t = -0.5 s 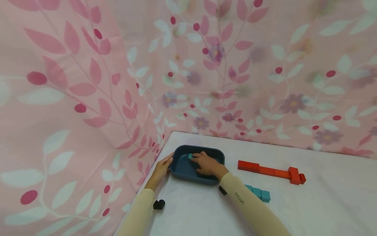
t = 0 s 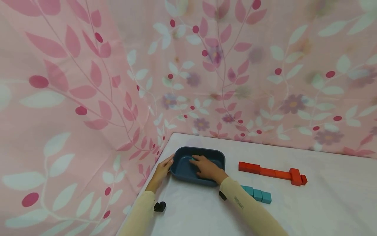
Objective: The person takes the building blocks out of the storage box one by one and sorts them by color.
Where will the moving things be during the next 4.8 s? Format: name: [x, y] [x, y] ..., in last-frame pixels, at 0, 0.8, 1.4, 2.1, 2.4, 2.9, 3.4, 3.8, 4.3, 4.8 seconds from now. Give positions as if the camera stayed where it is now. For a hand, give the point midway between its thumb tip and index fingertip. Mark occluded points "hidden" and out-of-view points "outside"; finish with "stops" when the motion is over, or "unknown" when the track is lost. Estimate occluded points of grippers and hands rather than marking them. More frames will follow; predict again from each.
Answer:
small teal block: [193, 159] [202, 165] [204, 161] [228, 161] [243, 166] [266, 173] [278, 189] [279, 196] [276, 199] [276, 199]
right hand: [191, 168] [199, 166] [200, 163] [225, 163] [240, 167] [263, 176] [275, 190] [276, 198] [272, 201] [271, 201]

